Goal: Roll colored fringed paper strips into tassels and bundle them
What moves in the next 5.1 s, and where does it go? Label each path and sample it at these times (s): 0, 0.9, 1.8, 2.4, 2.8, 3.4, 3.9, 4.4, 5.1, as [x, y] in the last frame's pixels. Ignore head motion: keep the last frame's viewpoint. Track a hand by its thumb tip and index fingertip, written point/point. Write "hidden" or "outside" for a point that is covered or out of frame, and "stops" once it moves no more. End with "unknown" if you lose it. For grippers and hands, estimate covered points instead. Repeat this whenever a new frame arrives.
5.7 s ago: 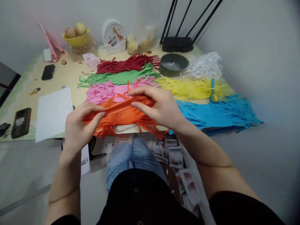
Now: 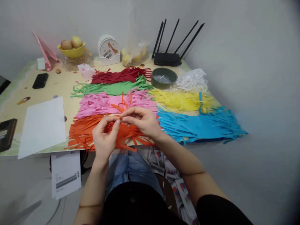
orange fringed paper sheet: [120, 123] [125, 127] [123, 128] [124, 128] [117, 126] [8, 124] [26, 129] stops
orange fringed paper sheet: hidden hidden hidden hidden hidden [106, 132] [106, 132] [120, 128] [124, 126]
left hand: [119, 120]/[119, 121] [120, 124]/[121, 125] [118, 125]/[118, 125] [119, 126]/[117, 125] [114, 124]/[108, 126] [18, 123]/[16, 122] [117, 141]/[118, 135] [118, 134]/[118, 134] [120, 132]/[118, 131]
right hand: [121, 120]/[120, 118] [121, 122]/[122, 121] [119, 123]/[120, 124] [120, 121]/[121, 124] [113, 115]/[115, 120] [120, 126]/[119, 126] [127, 135]/[126, 134] [129, 133]/[128, 132] [129, 132]/[129, 131]

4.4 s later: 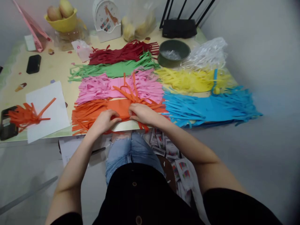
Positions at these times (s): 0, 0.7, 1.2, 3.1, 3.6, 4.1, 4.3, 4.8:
orange fringed paper sheet: [122, 109] [126, 108] [127, 109] hidden [98, 132] [98, 126] [98, 114] [101, 124]
right hand: [132, 117]/[131, 116] [131, 116]/[131, 115] [132, 116]/[131, 115] [121, 102]/[118, 93] [101, 101]/[96, 89] [115, 89]/[108, 88] [124, 89]/[117, 86] [142, 93]/[124, 87]

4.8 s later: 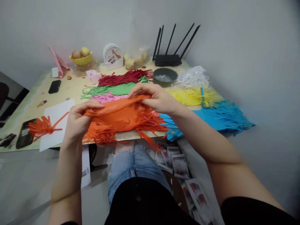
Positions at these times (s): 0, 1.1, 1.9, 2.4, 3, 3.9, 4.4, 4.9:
orange fringed paper sheet: [118, 114] [120, 112] [122, 118] [121, 118] [123, 116] [125, 114] [124, 120] [127, 115]
left hand: [99, 112]/[100, 110] [107, 113]/[101, 112] [107, 117]/[100, 121] [116, 121]/[114, 115] [113, 117]/[115, 114] [117, 118]/[117, 113] [117, 124]/[120, 126] [119, 120]/[126, 119]
right hand: [142, 104]/[128, 100] [132, 104]/[131, 104] [143, 111]/[138, 118] [128, 116]/[131, 119] [135, 112]/[127, 113] [133, 114]/[127, 113] [136, 119]/[129, 122] [131, 121]/[125, 118]

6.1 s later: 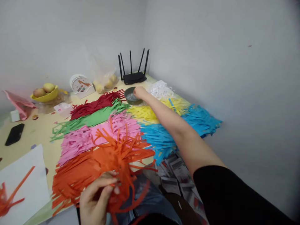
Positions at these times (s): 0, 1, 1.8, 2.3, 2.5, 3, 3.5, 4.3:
orange fringed paper sheet: [118, 184] [105, 182] [107, 177] [97, 169] [94, 174] [94, 179] stops
left hand: [112, 186]/[116, 187] [92, 178]/[94, 180] [97, 171]/[98, 170] [94, 167]/[94, 166] [90, 172]/[91, 172] [92, 176]/[93, 176] [92, 178]/[93, 177] [93, 176]/[92, 174]
right hand: [130, 95]/[133, 93] [132, 99]/[134, 97] [122, 102]/[122, 100] [97, 162]/[98, 156] [95, 168]/[96, 163] [90, 176]/[94, 172] [90, 179]/[94, 175] [92, 176]/[94, 173]

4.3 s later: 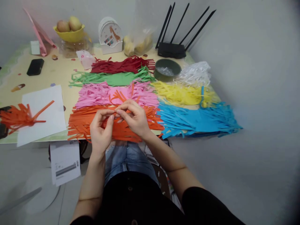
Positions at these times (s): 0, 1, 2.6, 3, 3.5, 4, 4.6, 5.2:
orange fringed paper sheet: [116, 117] [118, 121] [106, 124] outside [24, 125] hidden hidden hidden
left hand: [114, 115]/[113, 114] [115, 117]/[114, 117] [104, 123]/[102, 123] [15, 107]/[20, 105] [44, 129]/[47, 128] [157, 116]/[165, 111] [207, 124]/[204, 116] [207, 118]/[203, 119]
right hand: [116, 112]/[115, 114] [118, 115]/[117, 116] [118, 118]/[117, 121] [128, 123]/[125, 120] [175, 113]/[170, 112] [212, 127]/[205, 116] [221, 122]/[217, 120] [221, 121]/[219, 120]

